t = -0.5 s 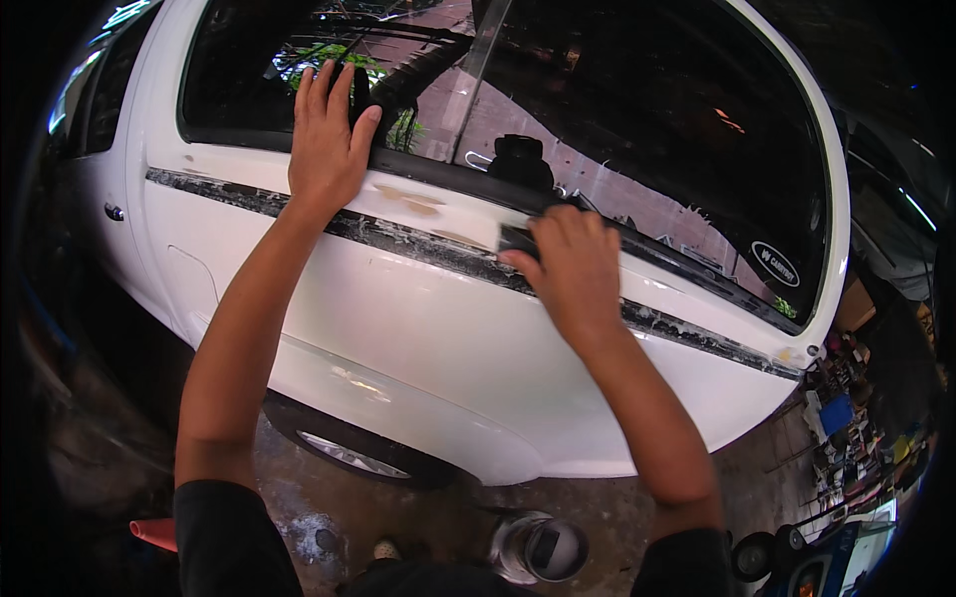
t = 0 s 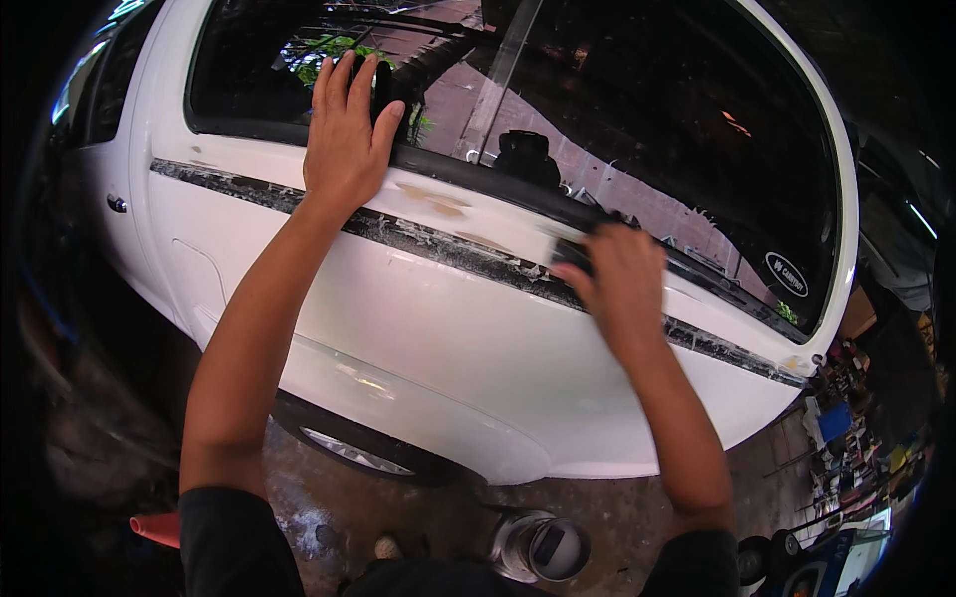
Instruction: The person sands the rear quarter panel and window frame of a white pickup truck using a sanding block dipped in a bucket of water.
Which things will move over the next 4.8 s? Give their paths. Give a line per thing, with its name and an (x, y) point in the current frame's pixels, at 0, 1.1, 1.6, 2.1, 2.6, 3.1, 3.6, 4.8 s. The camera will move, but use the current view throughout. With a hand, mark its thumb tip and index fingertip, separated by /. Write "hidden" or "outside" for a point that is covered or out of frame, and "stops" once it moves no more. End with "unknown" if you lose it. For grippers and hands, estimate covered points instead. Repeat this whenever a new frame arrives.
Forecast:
black sanding block: (577, 257) (581, 519) (533, 551) (547, 550) (520, 546) (574, 458) (440, 215) (516, 223)
left hand: (404, 104)/(376, 60) (441, 427)/(419, 381) (393, 565)/(383, 550) outside (271, 548)/(269, 546) (236, 376)/(224, 345) (196, 172)/(183, 139) (200, 180)/(190, 137)
right hand: (567, 277)/(595, 250) (580, 522)/(588, 516) (522, 557)/(525, 553) (544, 553)/(546, 549) (517, 553)/(519, 549) (548, 479)/(582, 459) (410, 202)/(484, 223) (484, 218)/(554, 243)

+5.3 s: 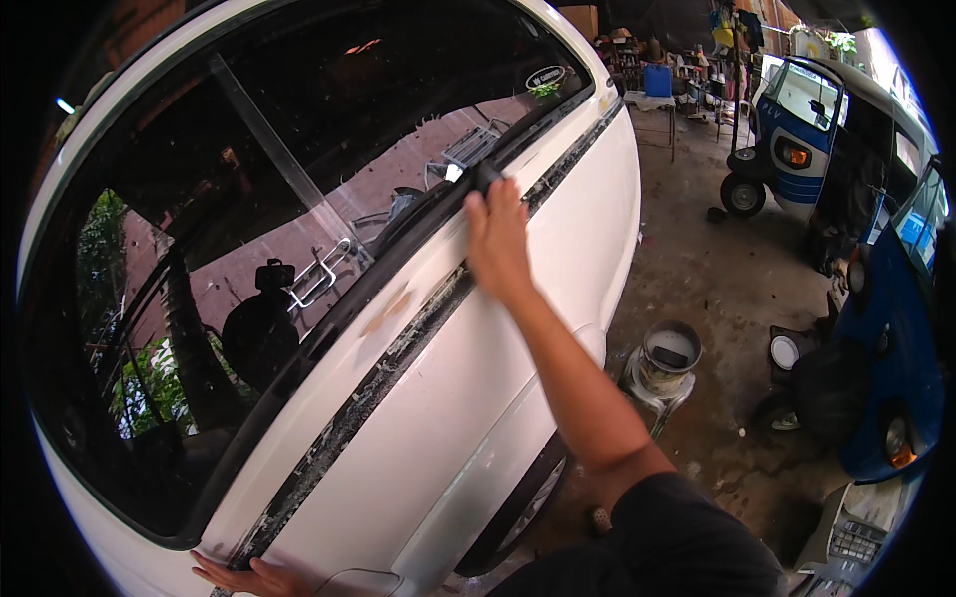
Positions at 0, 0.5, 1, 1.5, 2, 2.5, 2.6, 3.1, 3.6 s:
black sanding block: (487, 181) (530, 147) (503, 178) (500, 180) (530, 146) (438, 246) (385, 310) (353, 346) (689, 452)
left hand: (253, 558)/(198, 552) (252, 557)/(200, 554) (249, 564)/(197, 560) (249, 562)/(196, 560) (249, 561)/(198, 558) (256, 567)/(200, 557) (256, 570)/(202, 559) (265, 573)/(212, 551) (515, 583)/(509, 569)
right hand: (473, 199)/(501, 181) (510, 161)/(526, 158) (483, 190)/(506, 186) (497, 180)/(514, 177) (524, 151)/(535, 152) (409, 277)/(448, 245) (369, 333)/(413, 288) (339, 383)/(378, 337) (684, 447)/(677, 452)

